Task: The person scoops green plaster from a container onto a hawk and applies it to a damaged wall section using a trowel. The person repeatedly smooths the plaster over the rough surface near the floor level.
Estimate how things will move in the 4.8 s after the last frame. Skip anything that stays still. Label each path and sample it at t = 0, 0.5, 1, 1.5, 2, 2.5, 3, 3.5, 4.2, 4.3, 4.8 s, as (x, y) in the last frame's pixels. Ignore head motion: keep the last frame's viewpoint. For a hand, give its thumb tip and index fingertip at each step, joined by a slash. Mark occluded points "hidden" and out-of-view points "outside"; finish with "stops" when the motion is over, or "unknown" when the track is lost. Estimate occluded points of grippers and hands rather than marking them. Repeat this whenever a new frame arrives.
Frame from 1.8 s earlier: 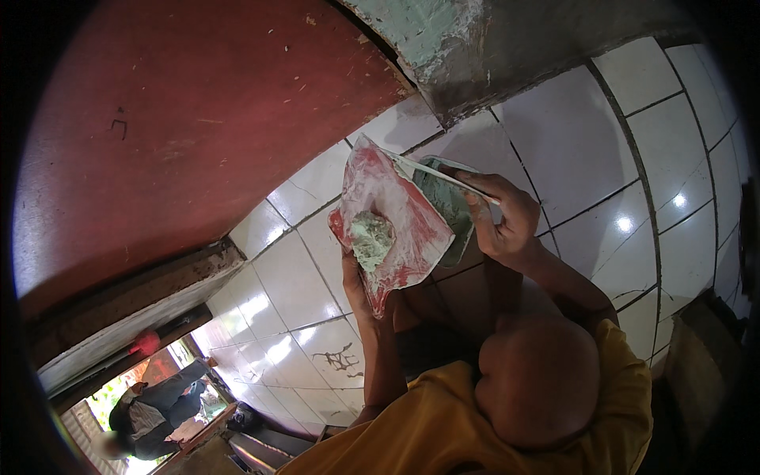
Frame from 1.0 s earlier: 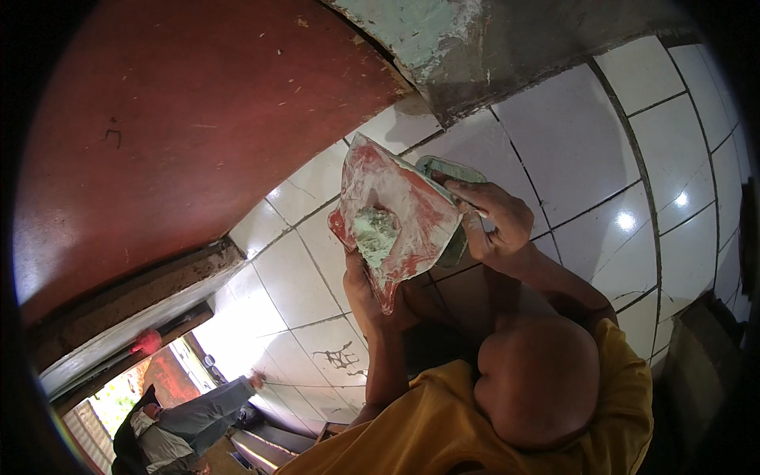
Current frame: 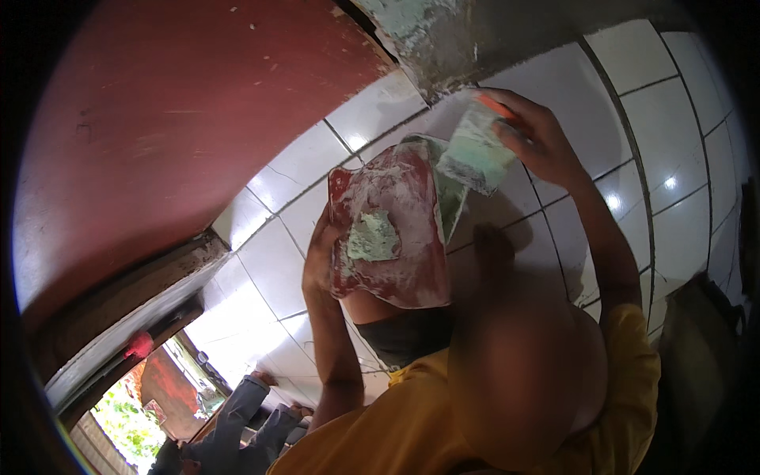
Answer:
red plaster hawk with green plaster: (388, 228) (387, 222) (381, 207) (357, 224) (355, 217) stops
flat metal trowel with orange grip: (479, 146) (458, 174) (456, 201) (528, 58) (475, 18) (447, 12) (381, 19) (372, 12) (338, 65) (323, 83) (519, 30)
left hand: (347, 219)/(355, 186) (357, 203)/(373, 178) (351, 189)/(365, 172) (329, 242)/(341, 224) stops
right hand: (498, 126)/(486, 91) (461, 152)/(437, 129) (458, 181)/(431, 160) (542, 80)/(541, 60) (488, 53)/(493, 29) (426, 46)/(450, 2) (363, 50)/outside (349, 46)/outside (316, 98)/(327, 54) (320, 120)/(321, 83) (507, 71)/(540, 39)

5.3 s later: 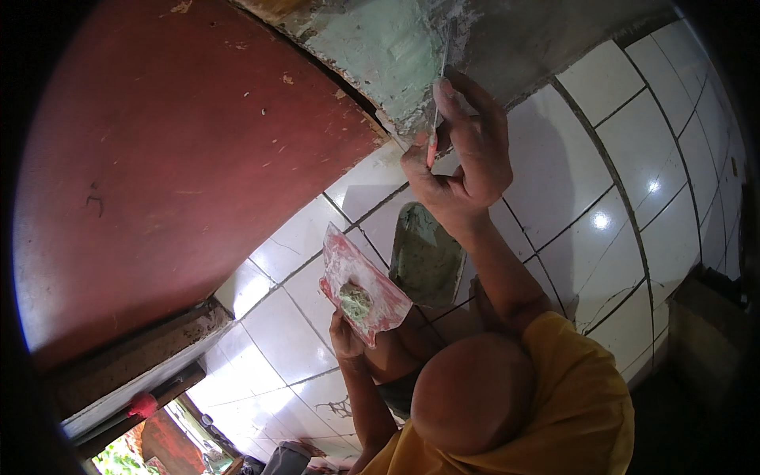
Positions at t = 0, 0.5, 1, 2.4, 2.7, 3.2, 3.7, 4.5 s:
flat metal trowel with orange grip: (441, 93) (397, 101) (332, 161) (460, 143) (462, 117) (466, 95) (459, 32) (507, 38)
right hand: (429, 136)/(441, 83) (356, 151)/(368, 101) (317, 221)/(297, 198) (484, 161)/(463, 152) (494, 128)/(467, 123) (510, 107)/(483, 98) (517, 23)/(492, 14) (520, 47)/(516, 19)

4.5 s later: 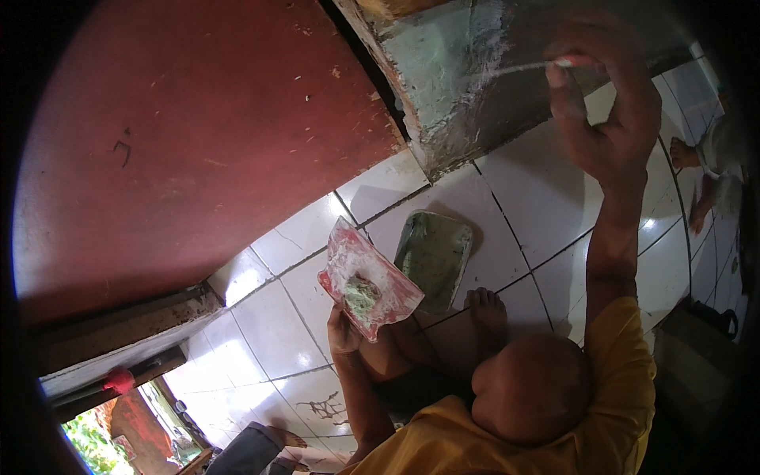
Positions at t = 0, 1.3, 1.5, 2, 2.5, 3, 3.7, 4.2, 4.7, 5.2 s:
red plaster hawk with green plaster: hidden (368, 281) (367, 283) (367, 282) (366, 281) (367, 282) (373, 284) (415, 274) (408, 275) (398, 258)
flat metal trowel with orange grip: (534, 67) (482, 94) (485, 73) (484, 70) (552, 78) (541, 16) (589, 71) (449, 226) (475, 237) (501, 170)
right hand: (543, 75)/(544, 53) (518, 84)/(511, 65) (514, 72)/(509, 52) (516, 74)/(512, 49) (579, 72)/(594, 49) (569, 36)/(587, 11) (603, 77)/(625, 41) (452, 202)/(439, 201) (481, 215)/(473, 213) (530, 176)/(526, 141)

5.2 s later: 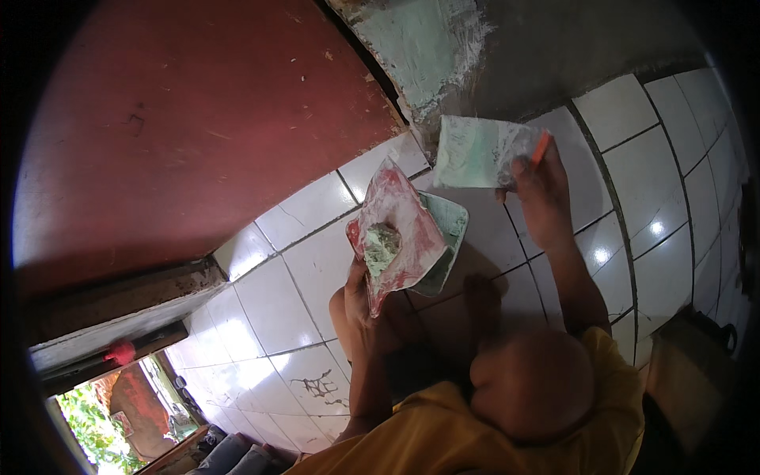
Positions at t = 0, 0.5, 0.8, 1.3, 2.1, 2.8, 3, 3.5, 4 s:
red plaster hawk with green plaster: (393, 235) (397, 231) (403, 230) (415, 222) (404, 234) (388, 213) (399, 232) (417, 292) (416, 263)
flat metal trowel with orange grip: (489, 153) (486, 196) (473, 181) (457, 185) (501, 169) (456, 261) (499, 214) (501, 205) (486, 241)
left hand: (361, 257)/(372, 240) (367, 257)/(375, 238) (379, 264)/(387, 257) (382, 264)/(394, 246) (365, 260)/(365, 231) (378, 246)/(380, 224) (364, 246)/(364, 219) (388, 274)/(403, 250) (389, 239)/(406, 229)
right hand: (517, 160)/(517, 127) (507, 212)/(520, 199) (492, 203)/(507, 187) (474, 202)/(490, 196) (519, 190)/(516, 177) (479, 261)/(475, 243) (515, 220)/(518, 199) (503, 191)/(490, 168) (487, 225)/(470, 200)

